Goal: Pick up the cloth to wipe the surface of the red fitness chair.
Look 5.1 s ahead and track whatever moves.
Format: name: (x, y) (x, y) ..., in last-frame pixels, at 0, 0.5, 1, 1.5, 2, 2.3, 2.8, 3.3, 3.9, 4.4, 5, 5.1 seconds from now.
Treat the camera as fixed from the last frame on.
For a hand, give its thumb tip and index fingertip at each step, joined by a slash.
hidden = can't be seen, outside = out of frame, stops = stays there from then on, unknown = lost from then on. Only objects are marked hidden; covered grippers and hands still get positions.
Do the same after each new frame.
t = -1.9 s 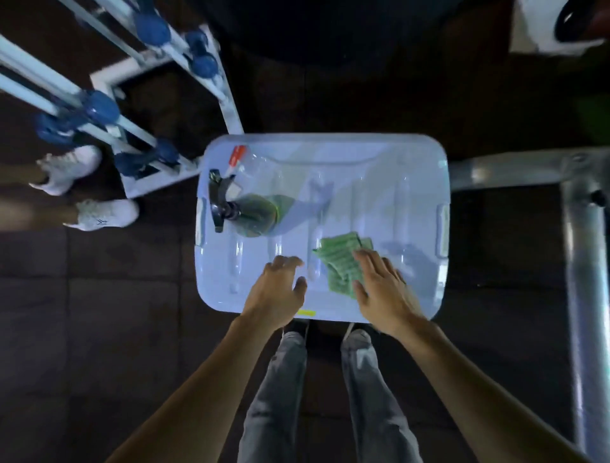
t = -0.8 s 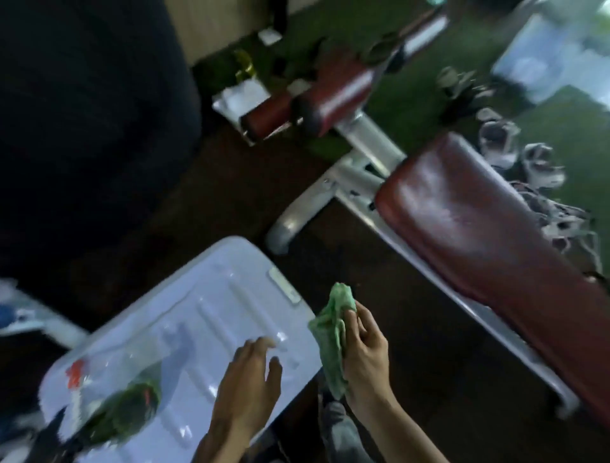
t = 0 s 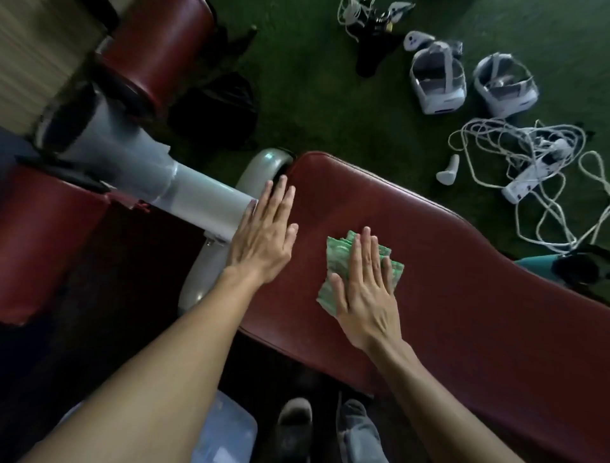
green cleaning cloth: (356, 271) (396, 262) (394, 237) (342, 262) (351, 256) (378, 218) (405, 306) (492, 369) (533, 334) (556, 357) (596, 392) (594, 352)
left hand: (293, 225)/(288, 185) (290, 224)/(287, 186) (290, 224)/(287, 186) (292, 223)/(290, 186) (308, 228)/(306, 189) (311, 228)/(306, 190) (367, 259)/(368, 222) (406, 285)/(413, 247) (447, 303)/(453, 264) (478, 316)/(484, 277) (502, 331)/(509, 292) (503, 331)/(509, 292)
right hand: (340, 270)/(361, 234) (381, 261)/(407, 229) (379, 229)/(414, 209) (325, 254)/(352, 224) (331, 251)/(350, 218) (361, 209)/(390, 181) (383, 303)/(401, 268) (467, 359)/(482, 325) (514, 319)/(546, 297) (530, 341)/(553, 312) (571, 372)/(597, 345) (571, 332)/(603, 310)

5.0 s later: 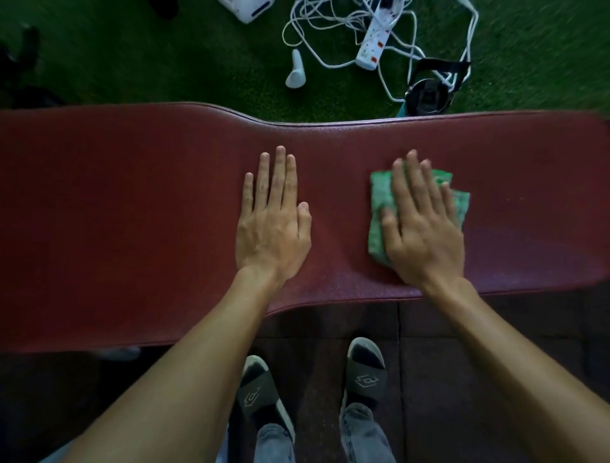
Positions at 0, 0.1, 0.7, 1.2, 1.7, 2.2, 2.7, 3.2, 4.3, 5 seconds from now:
green cleaning cloth: (416, 215) (398, 172) (415, 230) (523, 251) (593, 203) (588, 154) (530, 186) (428, 227) (362, 221) (436, 224)
left hand: (299, 204)/(283, 157) (299, 202)/(283, 156) (357, 174)/(348, 128) (417, 183)/(413, 135) (479, 175)/(473, 127) (477, 175)/(475, 125) (421, 195)/(406, 151) (351, 221)/(334, 177) (256, 213)/(224, 175) (279, 218)/(257, 177)
right hand: (392, 208)/(406, 163) (372, 164)/(395, 120) (388, 226)/(399, 182) (504, 234)/(527, 199) (584, 184)/outside (581, 140)/outside (507, 176)/(544, 137) (399, 229)/(417, 180) (340, 233)/(336, 182) (405, 221)/(421, 174)

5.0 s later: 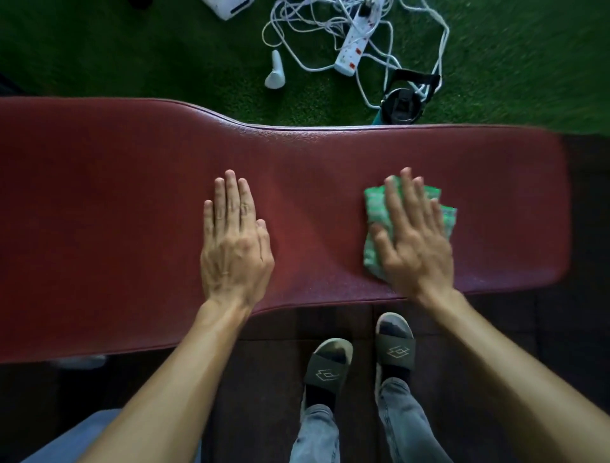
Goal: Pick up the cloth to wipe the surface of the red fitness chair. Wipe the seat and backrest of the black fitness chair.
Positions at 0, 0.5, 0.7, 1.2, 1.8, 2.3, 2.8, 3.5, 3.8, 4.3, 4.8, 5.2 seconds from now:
green cleaning cloth: (407, 229) (373, 246) (462, 244) (594, 278) hidden hidden hidden outside outside outside outside outside
left hand: (255, 221)/(233, 179) (296, 220)/(277, 177) (340, 225)/(326, 183) (523, 210)/(492, 177) unknown
right hand: (379, 226)/(393, 181) (351, 250)/(353, 208) (444, 230)/(455, 196) outside unknown

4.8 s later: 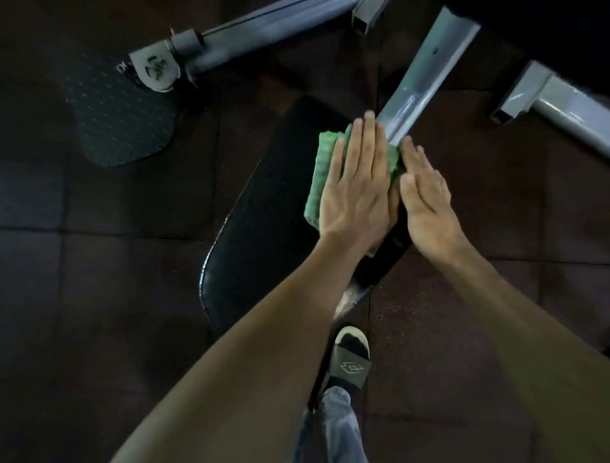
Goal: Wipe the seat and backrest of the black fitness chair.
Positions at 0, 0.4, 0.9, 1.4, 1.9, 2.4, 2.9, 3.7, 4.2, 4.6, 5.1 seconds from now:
green cleaning cloth: (348, 179) (302, 244) (284, 252) (274, 227) (280, 222) (292, 163) (299, 192) (326, 227) (376, 223) (306, 291) (259, 308)
left hand: (390, 178)/(368, 129) (343, 224)/(301, 189) (307, 214)/(254, 203) (234, 262)/(204, 233) (311, 211)/(277, 179) (317, 151)/(279, 124) (331, 185)/(298, 153) (369, 214)/(333, 179) (422, 220)/(395, 181) (345, 269)/(304, 240) (289, 280)/(242, 268)
right hand: (402, 174)/(405, 140) (380, 192)/(393, 147) (374, 189)/(379, 146) (300, 226)/(294, 208) (370, 179)/(355, 144) (373, 172)/(357, 137) (374, 174)/(357, 137) (367, 164)/(342, 135) (420, 154)/(392, 149) (391, 194)/(372, 160) (374, 180)/(353, 147)

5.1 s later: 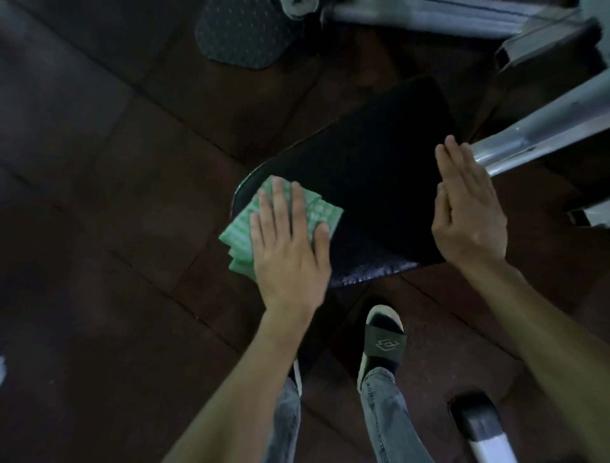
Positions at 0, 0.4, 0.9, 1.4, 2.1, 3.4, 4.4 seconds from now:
green cleaning cloth: (278, 231) (320, 209) (337, 185) (242, 191) hidden hidden outside
left hand: (317, 224)/(285, 189) (360, 207)/(336, 167) (382, 191)/(360, 148) (263, 168)/(249, 163) unknown
right hand: (444, 185)/(445, 144) (450, 186)/(445, 147) (461, 190)/(446, 152) (424, 200)/(421, 159) unknown

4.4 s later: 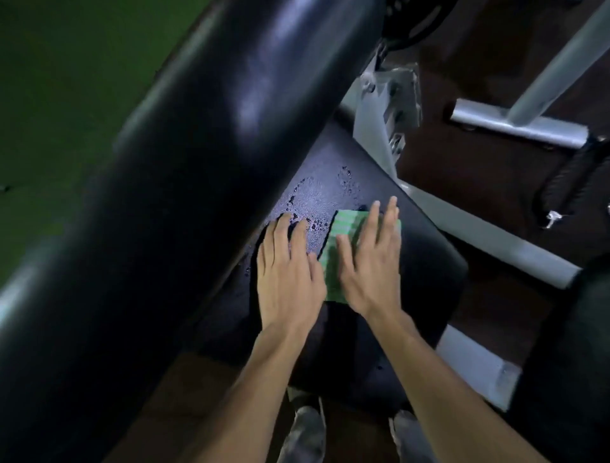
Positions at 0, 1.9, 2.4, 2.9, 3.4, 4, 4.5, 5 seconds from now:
green cleaning cloth: (357, 254) hidden hidden (314, 354) (372, 368) (379, 317) (391, 282) (373, 256)

